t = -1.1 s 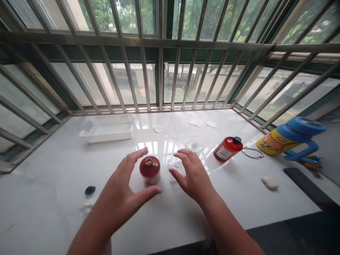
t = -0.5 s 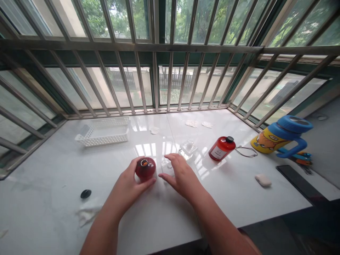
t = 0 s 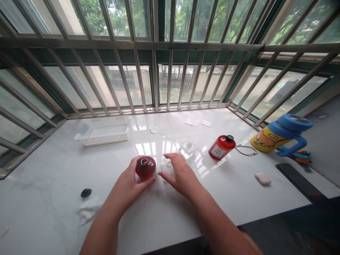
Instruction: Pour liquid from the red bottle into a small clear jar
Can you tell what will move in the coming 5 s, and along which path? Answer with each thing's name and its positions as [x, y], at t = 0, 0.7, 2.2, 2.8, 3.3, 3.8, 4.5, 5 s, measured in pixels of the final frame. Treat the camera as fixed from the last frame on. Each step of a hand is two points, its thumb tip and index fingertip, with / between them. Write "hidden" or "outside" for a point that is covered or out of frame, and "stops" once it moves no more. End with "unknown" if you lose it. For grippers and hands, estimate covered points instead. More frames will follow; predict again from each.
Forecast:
red bottle with white label: [146, 169] [147, 170] [147, 170] [146, 169] [145, 183] [153, 198] [202, 149] [174, 156]
small clear square jar: [166, 165] [166, 165] [166, 165] [166, 165] [166, 165] [166, 165] [169, 169] [144, 161]
left hand: [153, 176]/[146, 159] [104, 183]/[91, 173] [109, 188]/[113, 188] [153, 181]/[147, 162] [151, 203]/[150, 171] [151, 238]/[159, 180] [174, 179]/[167, 159] [147, 169]/[134, 152]
right hand: [161, 173]/[164, 156] [162, 172]/[164, 157] [161, 172]/[164, 157] [158, 178]/[163, 157] [154, 195]/[157, 161] outside/[143, 179] [185, 159]/[196, 143] [170, 163]/[175, 146]

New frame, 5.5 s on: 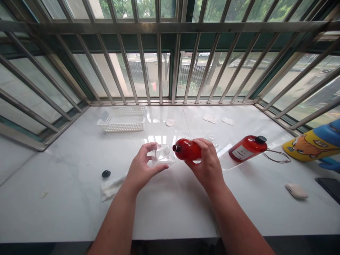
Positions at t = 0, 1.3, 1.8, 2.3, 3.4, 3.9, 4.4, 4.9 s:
small clear square jar: [164, 155] [166, 161] stops
left hand: [168, 165]/[156, 146] [170, 169]/[162, 150] stops
right hand: [189, 155]/[193, 140] [192, 152]/[190, 141] [194, 151]/[191, 141] [196, 150]/[191, 141] stops

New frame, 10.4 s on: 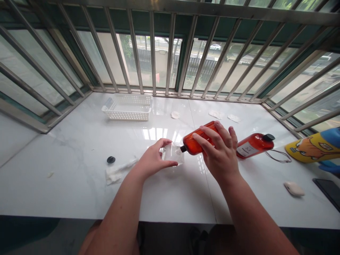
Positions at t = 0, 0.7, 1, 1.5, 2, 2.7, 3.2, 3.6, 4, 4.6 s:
red bottle with white label: [201, 139] [201, 137] [202, 135] [202, 133] [201, 134] [201, 132] [198, 133] [200, 141] [199, 146] [195, 145]
small clear square jar: [173, 154] [173, 154] [173, 154] [173, 153] [173, 153] [173, 153] [173, 153] [173, 153] [169, 147] [169, 136]
left hand: [179, 164]/[172, 145] [178, 164]/[173, 145] [178, 164]/[173, 145] [178, 164]/[173, 145] [178, 164]/[173, 145] [178, 164]/[172, 145] [178, 163]/[172, 145] [177, 163]/[172, 143] [172, 156]/[166, 139] [138, 158]/[135, 150]
right hand: [207, 142]/[195, 136] [206, 140]/[195, 135] [206, 137]/[196, 134] [206, 136]/[196, 133] [206, 137]/[194, 134] [205, 135]/[194, 134] [203, 136]/[190, 134] [205, 143]/[197, 134] [191, 150]/[206, 134] [186, 153]/[198, 140]

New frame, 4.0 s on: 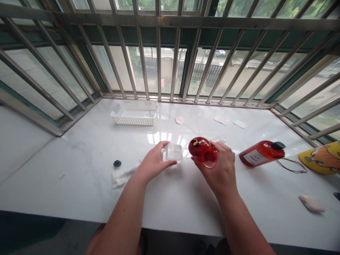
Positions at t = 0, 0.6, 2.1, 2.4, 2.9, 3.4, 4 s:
red bottle with white label: [203, 152] [199, 152] [188, 158] stops
small clear square jar: [173, 153] [180, 145] stops
black bottle cap: [117, 164] hidden [181, 154] [187, 158] [185, 157] [183, 155] [180, 156]
left hand: [176, 162]/[170, 144] [143, 163]/[140, 154] [184, 158]/[180, 152] [183, 161]/[189, 156] [179, 160]/[186, 152] [181, 160]/[182, 154] [168, 152]/[163, 137]
right hand: [196, 156]/[210, 141] [190, 159]/[203, 146] [185, 163]/[194, 147] stops

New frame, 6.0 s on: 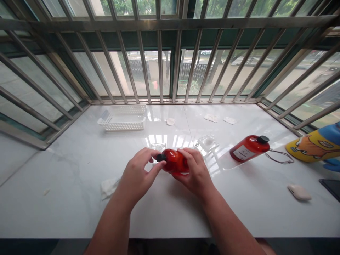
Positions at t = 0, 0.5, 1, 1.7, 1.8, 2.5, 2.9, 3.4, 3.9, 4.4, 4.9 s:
red bottle with white label: [175, 161] [179, 158] [182, 156] stops
black bottle cap: [160, 158] [168, 151] [172, 147] [172, 146] [172, 146] [174, 146] stops
translucent white jar top: hidden hidden [133, 169] [148, 141] [152, 140] [158, 147] [158, 148] [157, 146] [158, 146] [158, 146] [155, 146]
left hand: [162, 161]/[162, 157] [148, 161]/[143, 144] [131, 173]/[128, 171] [153, 143]/[149, 138] [155, 142]/[152, 138] [165, 157]/[159, 147] [165, 157]/[157, 141] [158, 150]/[157, 144] [169, 155]/[161, 146] [169, 154]/[162, 144] [166, 153]/[156, 141]
right hand: [174, 167]/[178, 150] [175, 166]/[184, 147] [176, 164]/[187, 146] stops

